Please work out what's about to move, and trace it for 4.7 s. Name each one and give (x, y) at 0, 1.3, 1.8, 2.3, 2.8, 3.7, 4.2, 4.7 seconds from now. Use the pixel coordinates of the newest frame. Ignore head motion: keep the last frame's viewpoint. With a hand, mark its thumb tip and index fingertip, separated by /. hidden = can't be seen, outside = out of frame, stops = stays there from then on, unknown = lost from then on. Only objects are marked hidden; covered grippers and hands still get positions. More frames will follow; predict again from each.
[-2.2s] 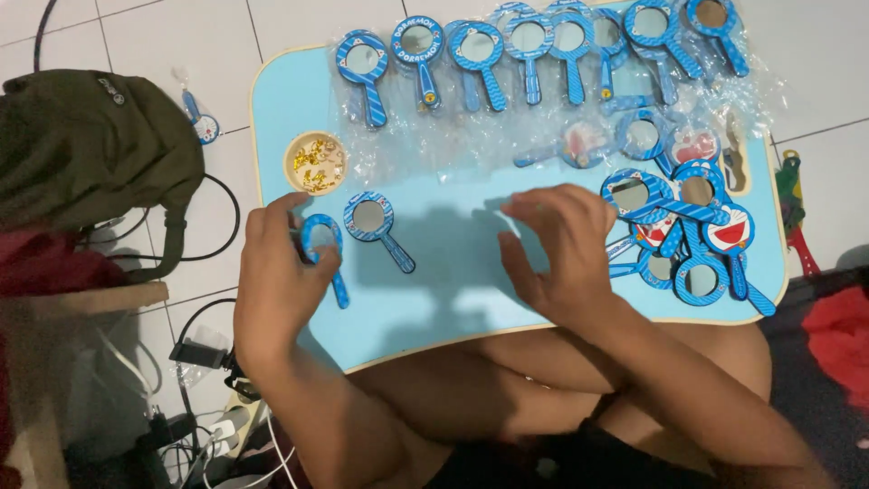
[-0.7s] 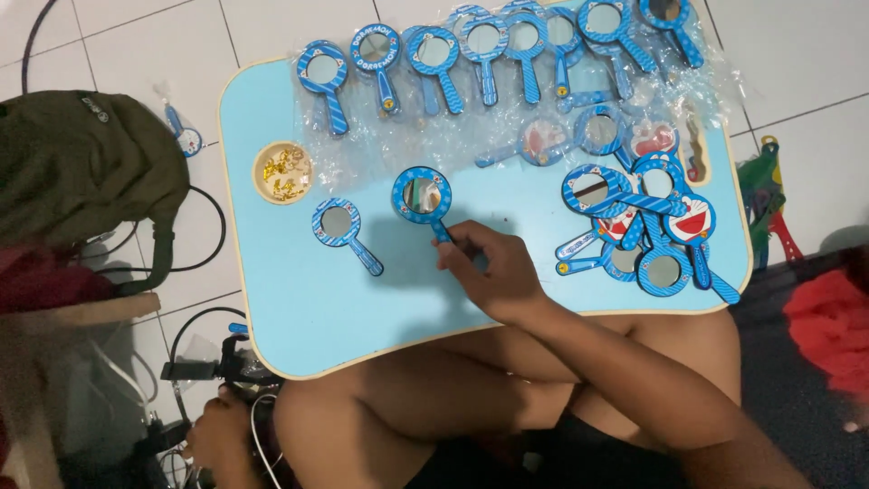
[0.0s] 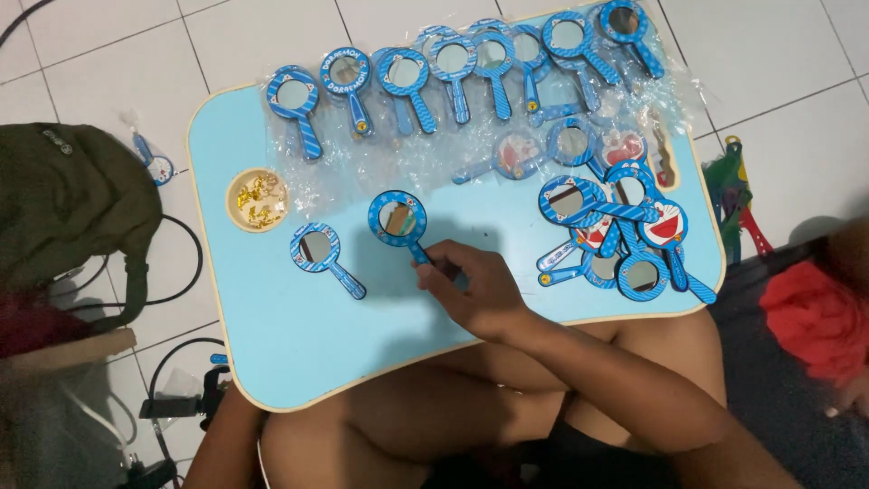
blue cartoon hand mirror: (406, 232) (468, 187) (453, 200) (508, 176) (443, 259) stops
clear plastic sleeve: hidden hidden (445, 431) (451, 273) (439, 232) (473, 266) (455, 256) (447, 265)
right hand: (422, 266)/(417, 275) (461, 232)/(445, 229) (473, 233)/(462, 225) (505, 205)/(497, 212) (472, 237)/(467, 224) (484, 223)/(478, 213) (479, 233)/(470, 233) (497, 252)/(496, 226)

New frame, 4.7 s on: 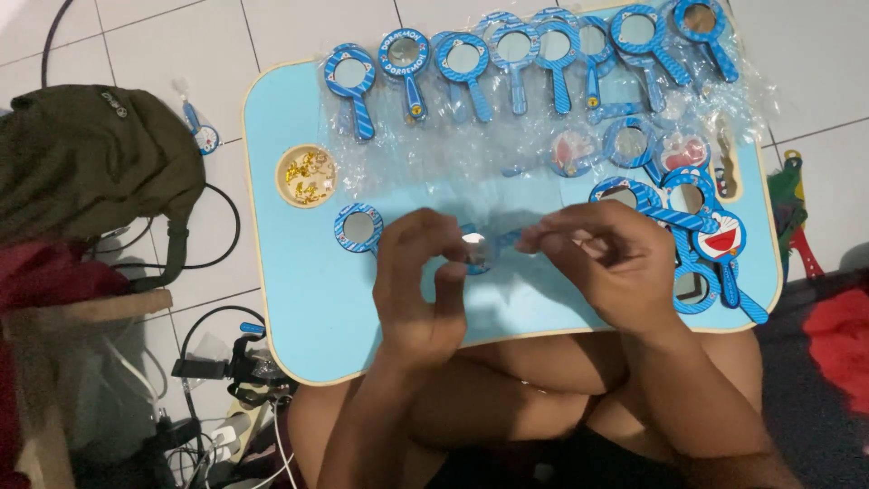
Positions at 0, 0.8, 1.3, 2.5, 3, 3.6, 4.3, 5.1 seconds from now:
blue cartoon hand mirror: (485, 246) (485, 246) (485, 246) (504, 228) (501, 231) (489, 240) (443, 217) (449, 198)
clear plastic sleeve: (496, 251) (500, 247) (497, 242) (355, 198) (373, 204) (386, 201) (408, 194) (448, 199)
left hand: (468, 267)/(462, 225) (480, 222)/(471, 210) (482, 226)/(475, 211) (397, 199)/(346, 179) (406, 198)/(364, 175) (420, 212)/(382, 171) (448, 223)/(418, 177) (483, 244)/(463, 191)
right hand: (544, 243)/(548, 216) (527, 207)/(523, 198) (522, 211)/(514, 204) (541, 254)/(540, 249) (536, 258)/(534, 250) (529, 261)/(524, 249) (496, 263)/(510, 212) (498, 256)/(512, 220)

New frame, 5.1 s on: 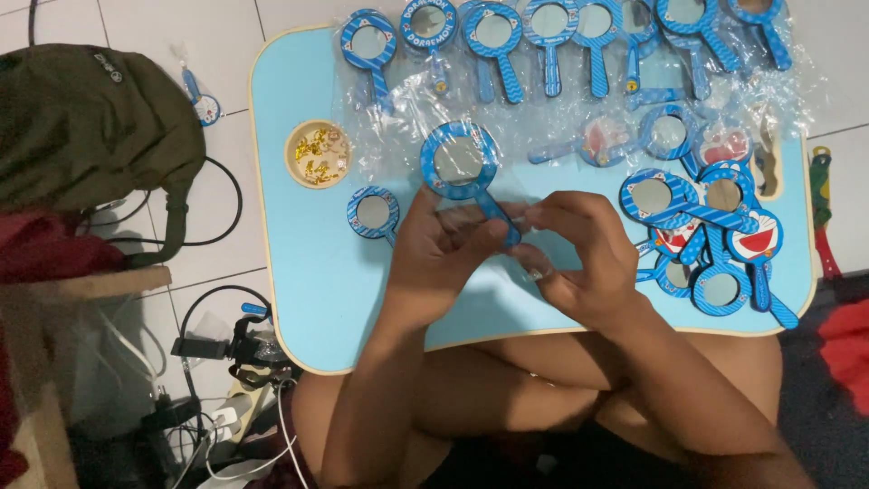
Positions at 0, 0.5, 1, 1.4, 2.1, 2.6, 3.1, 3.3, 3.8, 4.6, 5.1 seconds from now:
blue cartoon hand mirror: (470, 179) (480, 176) (473, 178) (480, 169) (432, 154) (498, 181) (478, 187) (478, 188) (517, 183) (575, 17) (580, 34)
clear plastic sleeve: (464, 179) (485, 195) (479, 194) (487, 188) (448, 171) (504, 200) (487, 204) (486, 205) (520, 205) (580, 35) (583, 55)
left hand: (501, 230)/(480, 171) (519, 239)/(510, 247) (471, 199)/(446, 166) (486, 215)/(450, 165) (456, 194)/(430, 164) (500, 224)/(486, 176) (467, 212)/(456, 175) (463, 212)/(454, 175) (498, 238)/(486, 183) (526, 298)/(553, 241) (298, 319)/(276, 266)
right hand: (516, 243)/(534, 206) (522, 239)/(514, 217) (512, 239)/(504, 218) (513, 242)/(529, 203) (549, 239)/(509, 186) (529, 228)/(533, 213) (525, 217)/(512, 217) (543, 209)/(525, 217) (526, 227)/(529, 213) (591, 50)/(612, 38) (580, 262)/(583, 263)

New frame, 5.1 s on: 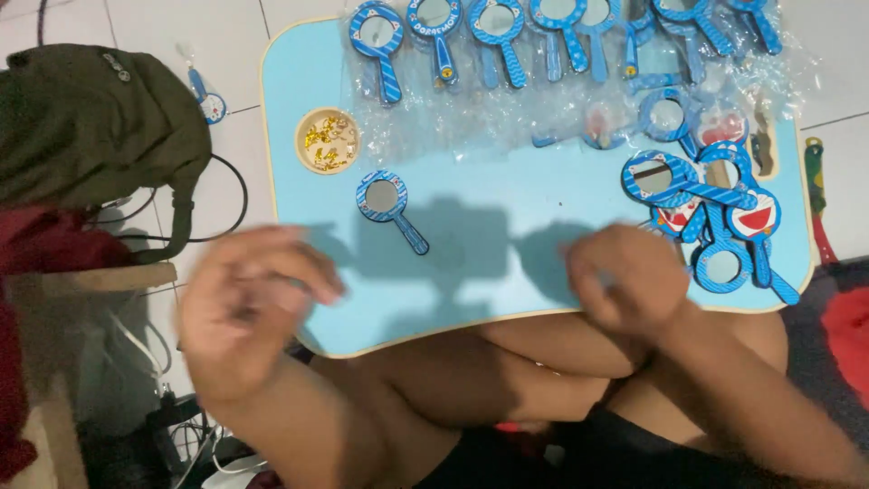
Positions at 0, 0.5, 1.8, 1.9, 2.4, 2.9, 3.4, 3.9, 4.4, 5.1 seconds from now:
clear plastic sleeve: hidden hidden (221, 225) (322, 219) (455, 207) (477, 193) (487, 219) (495, 220) (483, 221) (511, 243)
left hand: (301, 297)/(280, 244) (254, 185)/(244, 169) (249, 226)/(196, 185) (352, 225)/(282, 154) (441, 197)/(392, 143) (392, 187)/(396, 180) (387, 205)/(391, 208) (417, 186)/(426, 180) (390, 183)/(392, 168) (481, 226)/(501, 187)
right hand: (571, 243)/(573, 243) (574, 340)/(626, 346) (515, 303)/(511, 278) (503, 292)/(505, 211) (509, 227)/(508, 195) (560, 173)/(547, 166) (546, 203)/(540, 199) (544, 206)/(541, 198) (542, 204)/(538, 201) (529, 208)/(524, 203)

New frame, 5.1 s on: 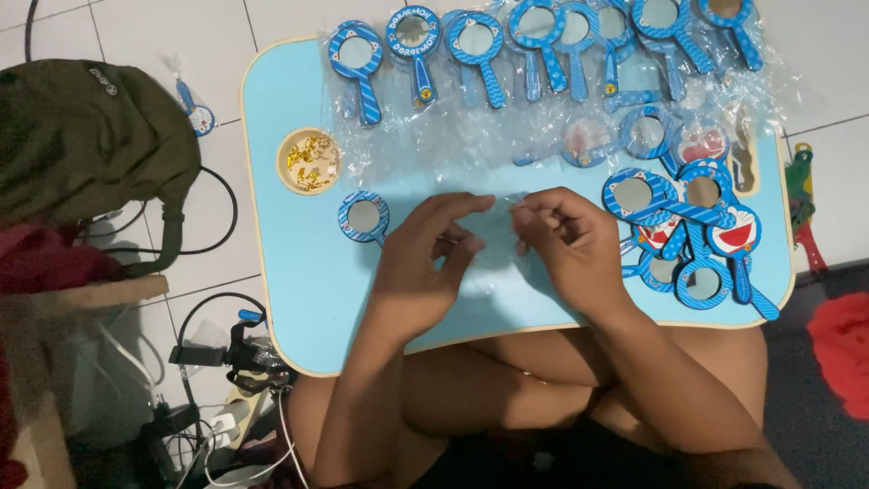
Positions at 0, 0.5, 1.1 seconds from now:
clear plastic sleeve: (500, 251) (495, 246) (478, 252)
left hand: (469, 235)/(489, 196) (474, 240)/(489, 190) (461, 217)/(459, 184)
right hand: (518, 214)/(514, 209) (533, 209)/(523, 197) (498, 241)/(496, 213)

